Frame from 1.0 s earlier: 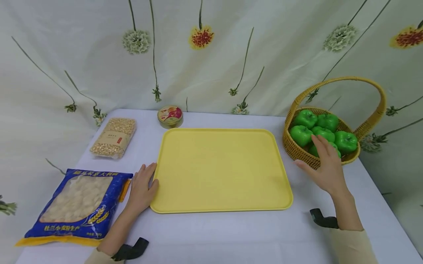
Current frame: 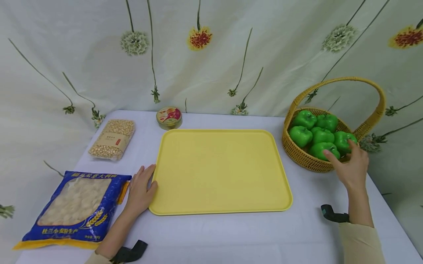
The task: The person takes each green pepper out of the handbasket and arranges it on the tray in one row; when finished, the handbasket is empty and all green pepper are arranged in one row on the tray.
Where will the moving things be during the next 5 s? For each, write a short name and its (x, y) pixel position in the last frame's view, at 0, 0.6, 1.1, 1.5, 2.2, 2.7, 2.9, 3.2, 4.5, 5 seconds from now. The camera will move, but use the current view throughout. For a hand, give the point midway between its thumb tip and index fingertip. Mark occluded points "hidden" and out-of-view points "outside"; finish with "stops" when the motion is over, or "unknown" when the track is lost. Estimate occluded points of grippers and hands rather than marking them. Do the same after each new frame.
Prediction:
green bell pepper: (324, 151) (324, 151) (324, 153) (325, 151) (339, 144) (332, 143) (319, 144) (289, 139) (164, 148) (162, 153)
right hand: (330, 145) (322, 150) (321, 150) (322, 149) (335, 142) (330, 142) (316, 143) (285, 137) (156, 148) (152, 151)

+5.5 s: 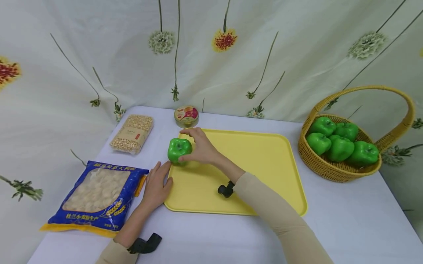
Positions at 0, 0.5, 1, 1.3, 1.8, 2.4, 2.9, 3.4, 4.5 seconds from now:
right hand: (172, 145) (196, 142) (244, 157) (274, 156) (326, 145) (344, 134) (335, 133) (327, 135) (320, 138)

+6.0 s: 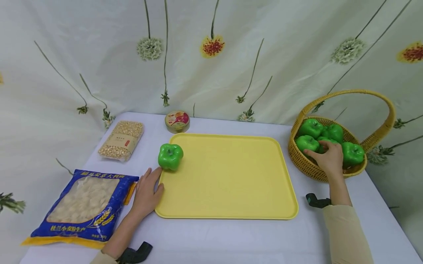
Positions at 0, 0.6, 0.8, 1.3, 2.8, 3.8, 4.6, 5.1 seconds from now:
green bell pepper: (307, 145) (311, 144) (313, 141) (319, 141) (247, 151) (199, 154) (194, 158) (192, 157)
right hand: (303, 145) (309, 141) (312, 139) (319, 138) (244, 151) (196, 154) (191, 156) (189, 156)

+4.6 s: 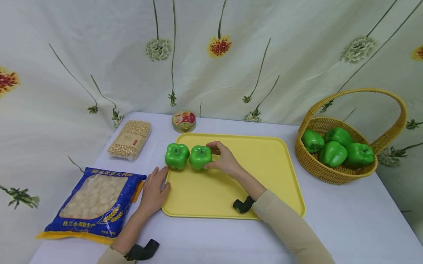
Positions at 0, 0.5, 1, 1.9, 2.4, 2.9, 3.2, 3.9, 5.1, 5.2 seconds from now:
right hand: (197, 155) (196, 155) (200, 153) (296, 149) (338, 138) (340, 138) (337, 140) (328, 145) stops

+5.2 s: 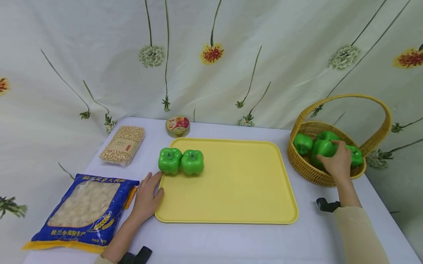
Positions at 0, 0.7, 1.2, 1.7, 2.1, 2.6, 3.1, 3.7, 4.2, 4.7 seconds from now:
green bell pepper: (323, 153) (331, 144) (335, 140) (330, 140) (308, 144) (267, 150) (233, 155) (217, 163) stops
right hand: (318, 148) (328, 144) (333, 142) (327, 144) (305, 147) (263, 153) (229, 156) (215, 163) (213, 163) (219, 160)

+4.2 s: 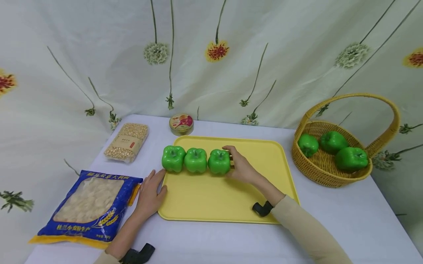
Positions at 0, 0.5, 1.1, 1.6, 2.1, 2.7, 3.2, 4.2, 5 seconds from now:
green bell pepper: (307, 145) (307, 145) (307, 145) (307, 145) (307, 145) (308, 143) (307, 143) (313, 138) (340, 141)
right hand: (216, 162) (223, 159) (278, 155) (317, 134) (304, 139) (296, 143) (296, 142) (306, 135) (339, 139)

